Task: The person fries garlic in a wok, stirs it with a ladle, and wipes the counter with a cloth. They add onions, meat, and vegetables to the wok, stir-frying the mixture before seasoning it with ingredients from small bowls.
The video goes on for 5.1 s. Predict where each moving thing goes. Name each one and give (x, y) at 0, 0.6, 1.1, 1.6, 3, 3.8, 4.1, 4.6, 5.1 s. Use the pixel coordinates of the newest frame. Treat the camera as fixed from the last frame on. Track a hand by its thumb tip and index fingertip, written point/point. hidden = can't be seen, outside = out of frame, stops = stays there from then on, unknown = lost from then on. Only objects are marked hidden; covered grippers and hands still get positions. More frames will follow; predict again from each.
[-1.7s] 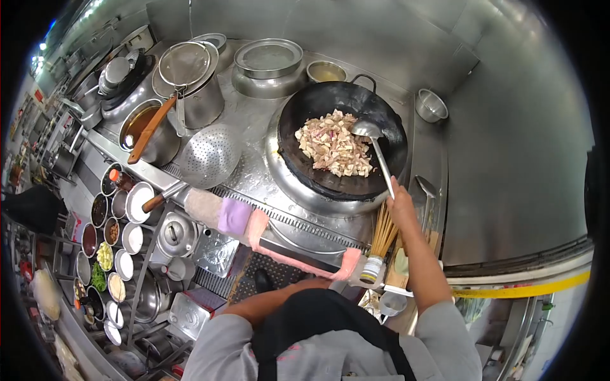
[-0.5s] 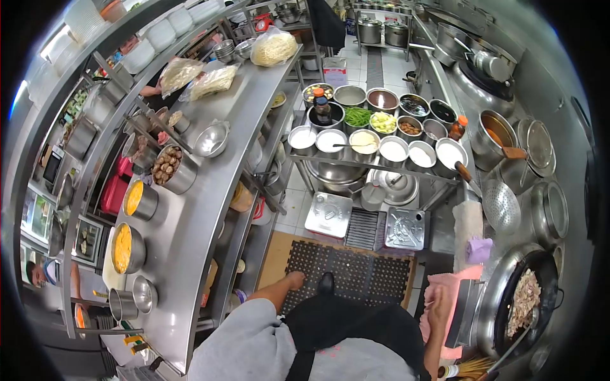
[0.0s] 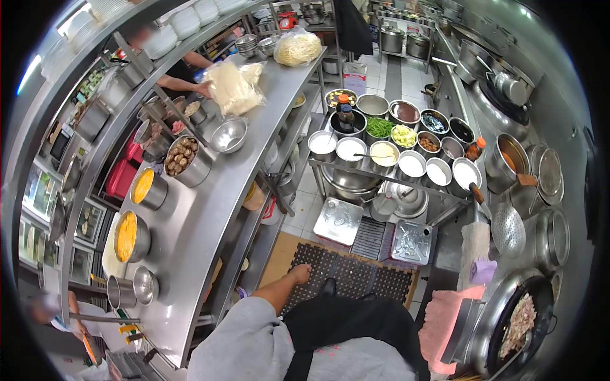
left hand: (308, 275)/(309, 274) (290, 280)/(292, 281) (287, 197)/(290, 191) (266, 133)/(267, 136) (365, 287)/(365, 283) (384, 338)/(384, 335) (377, 340)/(377, 337) (367, 355)/(367, 352) (368, 358)/(367, 355)
right hand: (398, 321)/(398, 326) (405, 303)/(404, 308) (394, 269)/(392, 274) (391, 273)/(388, 279) (329, 374)/(329, 375) (271, 332)/(273, 335) (281, 344)/(279, 343) (277, 358)/(275, 358) (267, 356)/(265, 354)

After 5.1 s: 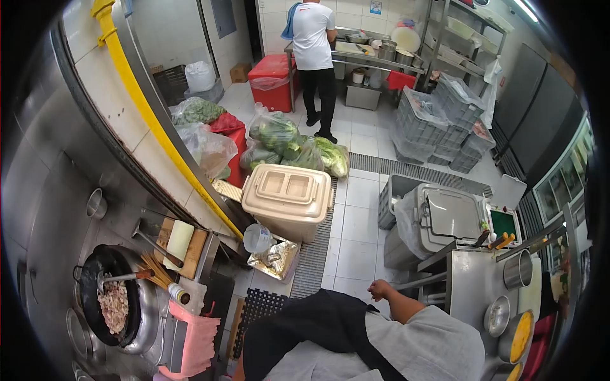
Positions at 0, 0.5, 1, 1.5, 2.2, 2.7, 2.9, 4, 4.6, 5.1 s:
black wok: (111, 296) (111, 296) (111, 296) (114, 294) (120, 308) (112, 301) stops
steel ladle with wooden handle: (122, 278) (122, 278) (122, 278) (117, 284) (123, 310) (116, 302) (119, 270) (159, 226) stops
left hand: (262, 322)/(264, 323) (245, 350)/(247, 349) (195, 371)/(189, 362) (125, 325)/(119, 322) (136, 341)/(139, 347) (122, 333)/(125, 337) (124, 324)/(126, 328) unknown
right hand: (366, 293)/(368, 293) (335, 294)/(337, 296) (169, 289)/(169, 283) (130, 290)/(121, 280) (130, 316)/(118, 309) (132, 318)/(120, 304) (135, 289)/(122, 273) (222, 328)/(220, 326) (208, 303)/(211, 298) (211, 301)/(212, 300)

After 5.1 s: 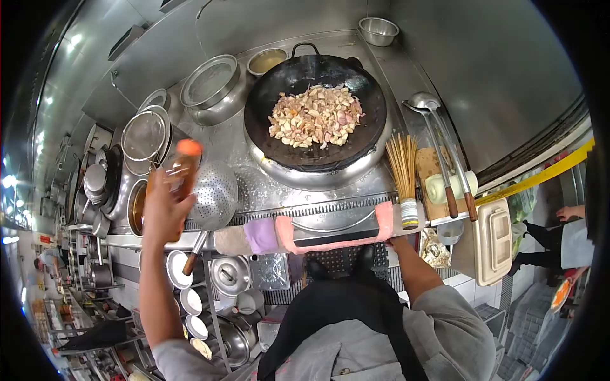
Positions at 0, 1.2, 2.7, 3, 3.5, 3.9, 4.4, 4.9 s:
orange-capped bottle of amber liquid: (178, 186) (254, 155) (137, 258) (149, 261) stops
steel mixing bowl for vegetables: (563, 293) (563, 293) (563, 293) (563, 293) (563, 293) (563, 293) outside (463, 330)
left hand: (190, 198)/(173, 174) (253, 172)/(243, 156) (138, 246)/(128, 246) (149, 246)/(142, 243) (171, 244)/(163, 242) unknown
right hand: (386, 226)/(385, 225) (387, 228)/(387, 227) (306, 280)/(300, 267) (363, 284)/(359, 280) (411, 288)/(414, 277) unknown

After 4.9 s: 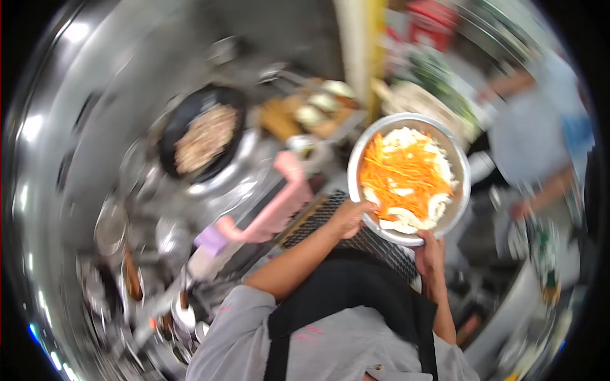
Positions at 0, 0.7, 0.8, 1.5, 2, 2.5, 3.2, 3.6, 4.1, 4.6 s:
black wok: (202, 134) (202, 134) (202, 134) (202, 134) (202, 134) (202, 134) (202, 134) (199, 136) (198, 137) (198, 149)
steel ladle with wooden handle: (300, 82) (300, 82) (300, 82) (300, 82) (300, 82) (300, 82) (300, 82) (292, 78) (233, 116) (237, 134)
steel mixing bowl for vegetables: (408, 179) (140, 129) (138, 135) (130, 133) (149, 139) (395, 123) (436, 81) (436, 81) (436, 81) hidden
left hand: (375, 208)/(377, 193) (137, 154)/(120, 144) (134, 156)/(117, 148) (127, 162)/(113, 153) (150, 175)/(144, 168) (372, 149)/(368, 133) (349, 96)/(340, 77) (208, 159)/(207, 163) (214, 151)/(211, 161) (212, 173)/(209, 184)
right hand: (420, 232)/(422, 215) (290, 168)/(288, 160) (299, 163)/(299, 155) (313, 161)/(313, 155) (366, 192)/(365, 184) (433, 224)/(430, 216) (373, 150)/(368, 148) (305, 84)/(303, 76) (248, 116)/(236, 110) (246, 138)/(229, 130)

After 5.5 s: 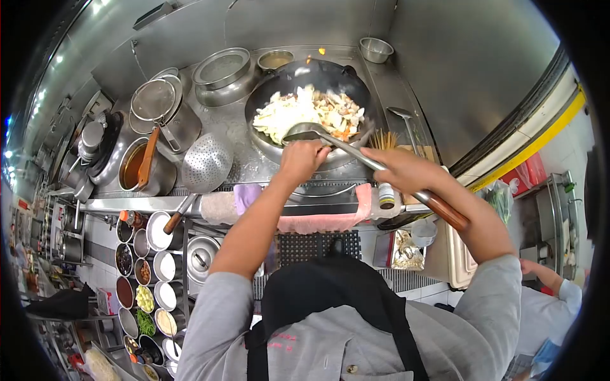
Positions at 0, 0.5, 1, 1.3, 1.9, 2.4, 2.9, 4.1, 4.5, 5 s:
black wok: (308, 107) (309, 103) (312, 101) (312, 101) (312, 109) (310, 119) (313, 123) (309, 102) stops
steel ladle with wooden handle: (372, 164) (389, 127) (351, 121) (338, 100) (369, 138) (354, 144) (366, 149) (367, 103) (201, 158) (136, 242)
left hand: (329, 154)/(315, 158) (331, 143)/(320, 147) (333, 139)/(322, 144) (333, 138)/(321, 144) (336, 155)/(325, 158) (333, 179)/(320, 182) (337, 178)/(325, 180) (258, 248)/(246, 240) (261, 305)/(258, 302) (273, 343)/(276, 343)
right hand: (381, 176)/(361, 150) (400, 147)/(393, 123) (361, 130)/(353, 110) (341, 107)/(333, 89) (381, 149)/(371, 127) (360, 154)/(351, 131) (376, 160)/(364, 136) (363, 114)/(366, 100) (206, 177)/(199, 162) (139, 250)/(131, 234)

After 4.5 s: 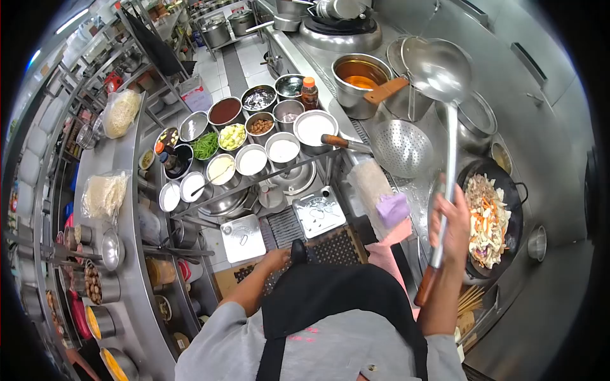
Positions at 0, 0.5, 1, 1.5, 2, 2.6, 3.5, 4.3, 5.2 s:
steel ladle with wooden handle: (449, 176) (295, 109) (296, 111) (288, 106) (291, 99) (313, 71) (509, 271) (491, 299) (474, 310)
left hand: (288, 257)/(288, 252) (247, 276)/(248, 279) (244, 260)/(245, 261) (244, 265)/(243, 264) (245, 262)/(246, 261) (247, 260)/(247, 262) (338, 243)/(339, 238) (475, 267)/(467, 260) (472, 282)/(463, 273)
right hand: (443, 198)/(445, 177) (293, 118)/(302, 102) (294, 118)/(303, 103) (284, 105)/(286, 104) (289, 96)/(288, 97) (316, 65)/(311, 67) (508, 273)/(508, 271) (483, 319)/(495, 301) (469, 325)/(483, 304)

